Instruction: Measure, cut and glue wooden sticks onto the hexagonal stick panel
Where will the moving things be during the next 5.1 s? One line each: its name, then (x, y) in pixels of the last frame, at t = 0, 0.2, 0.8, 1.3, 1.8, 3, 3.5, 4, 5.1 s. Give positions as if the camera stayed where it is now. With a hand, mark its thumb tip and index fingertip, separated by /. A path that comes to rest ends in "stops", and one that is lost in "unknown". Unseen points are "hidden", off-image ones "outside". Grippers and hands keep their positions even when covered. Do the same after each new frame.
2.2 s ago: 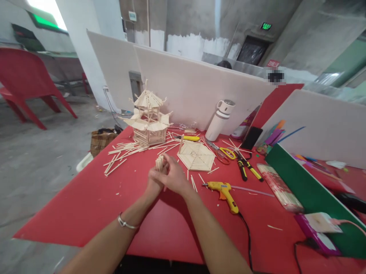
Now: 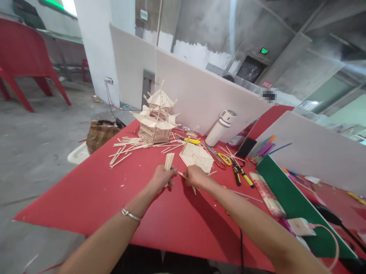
bundle of wooden sticks: (169, 164) (165, 160) (168, 153) (169, 154) (173, 153) (179, 155) (178, 155) hidden (169, 161)
small bunch of short stick offcuts: (189, 182) (189, 181) (201, 126) hidden hidden hidden hidden hidden hidden
single short wooden stick: (200, 180) (200, 180) (200, 180) (200, 180) (200, 180) (215, 142) (196, 128) hidden hidden
left hand: (178, 170)/(177, 173) (174, 165)/(174, 167) (178, 152)/(177, 156) (178, 152)/(178, 157) (182, 154)/(181, 156) (187, 156)/(186, 159) (186, 156)/(185, 158) unknown
right hand: (189, 184)/(188, 180) (190, 184)/(189, 181) (201, 133)/(202, 130) (198, 135)/(198, 133) (203, 151)/(200, 152) (219, 149)/(218, 150) (199, 134)/(202, 133) (199, 173)/(197, 169) (208, 148)/(206, 147)

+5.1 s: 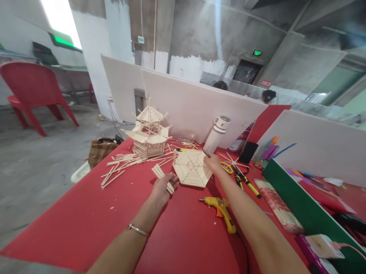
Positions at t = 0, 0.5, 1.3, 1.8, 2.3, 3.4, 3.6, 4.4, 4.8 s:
bundle of wooden sticks: (162, 177) (116, 214) (143, 209) (142, 209) (149, 197) (129, 188) (115, 186) hidden hidden
narrow strip of a few wooden sticks: hidden hidden hidden hidden (181, 189) (176, 197) (176, 199) (186, 192) (186, 192)
hexagonal stick panel: (192, 167) (164, 192) (161, 194) stops
left hand: (172, 175)/(173, 176) (136, 208)/(134, 209) (157, 214)/(152, 232) (155, 205)/(158, 223) (154, 200)/(150, 208) (125, 194)/(120, 199) (120, 193)/(115, 197) (171, 192)/(165, 184) (169, 194)/(163, 189)
right hand: (205, 158)/(203, 156) (178, 183)/(176, 183) (148, 207)/(150, 211) (155, 198)/(158, 203) (182, 181)/(181, 187) (176, 190)/(180, 202) (176, 190)/(181, 203) (185, 187)/(188, 200) (185, 187)/(187, 198)

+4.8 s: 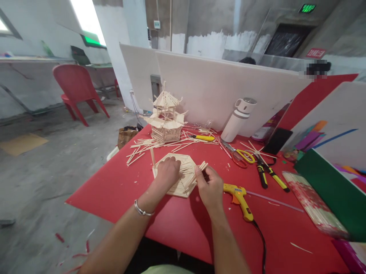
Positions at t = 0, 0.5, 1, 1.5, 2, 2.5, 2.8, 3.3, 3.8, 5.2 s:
narrow strip of a few wooden sticks: (198, 173) (176, 177) (165, 183) (167, 188) (165, 191) (165, 188) (163, 192) (164, 194) (176, 183) (166, 189)
yellow hot glue gun: (237, 194) (237, 194) (237, 194) (237, 194) (237, 194) (237, 194) (237, 194) (237, 194) (234, 193) (192, 171)
left hand: (182, 175)/(177, 170) (177, 185)/(179, 184) (169, 192)/(169, 199) (165, 196)/(169, 199) (161, 197)/(168, 200) (163, 199)/(167, 205) (163, 199)/(168, 203) (163, 202)/(168, 206) (183, 185)/(182, 182) (173, 192)/(173, 192)
right hand: (197, 168)/(199, 179) (175, 175)/(175, 183) (161, 186)/(160, 188) (163, 191)/(163, 192) (160, 195)/(160, 195) (164, 191)/(162, 196) (163, 194)/(159, 197) (162, 198)/(158, 198) (240, 205)/(242, 195) (198, 179)/(202, 169)

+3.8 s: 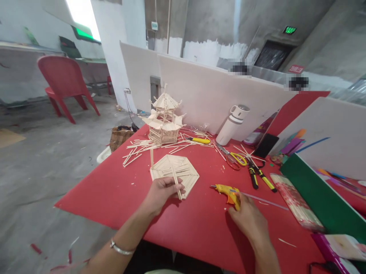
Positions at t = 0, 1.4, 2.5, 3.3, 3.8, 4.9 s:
narrow strip of a few wooden sticks: (177, 184) (168, 190) (171, 194) (170, 192) (174, 196) (182, 199)
yellow hot glue gun: (230, 194) (193, 172) (194, 173) (195, 171) (198, 168) (235, 194)
left hand: (185, 186)/(182, 183) (176, 193)/(174, 192) (179, 198)/(179, 198) (178, 197)/(176, 196) (182, 202)/(181, 200) (192, 206)/(188, 203)
right hand: (236, 205)/(236, 195) (200, 179)/(204, 170) (203, 177)/(204, 171) (204, 178)/(205, 171) (206, 175)/(207, 168) (244, 201)/(245, 197)

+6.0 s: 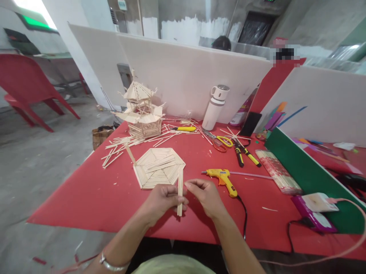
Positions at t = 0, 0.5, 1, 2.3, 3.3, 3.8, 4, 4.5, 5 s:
narrow strip of a few wooden sticks: (180, 193) (183, 194) (182, 195) (185, 205) (173, 182) stops
left hand: (189, 200)/(185, 201) (191, 201)/(186, 203) (190, 202)/(187, 204) (189, 214)/(193, 209) (181, 186)/(178, 182) (177, 185)/(181, 182) (176, 188)/(181, 183) (178, 193)/(182, 186) (178, 189)/(183, 184)
right hand: (186, 185)/(184, 188) (187, 184)/(187, 188) (188, 183)/(188, 183) (194, 194)/(186, 178) (178, 199)/(175, 206) (179, 201)/(178, 212) (180, 201)/(178, 212) (179, 205)/(177, 212) (178, 203)/(175, 209)

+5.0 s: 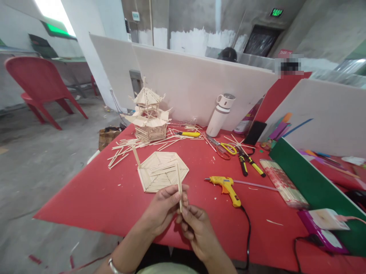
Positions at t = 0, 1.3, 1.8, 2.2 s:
narrow strip of a few wooden sticks: (180, 188) (190, 191) (190, 195) (190, 196)
left hand: (183, 194)/(187, 189) (190, 199)/(194, 205) (189, 202)/(194, 208) (187, 204)/(191, 209)
right hand: (183, 208)/(179, 214) (194, 192)/(188, 185) (196, 197)/(189, 190) (195, 198)/(189, 193)

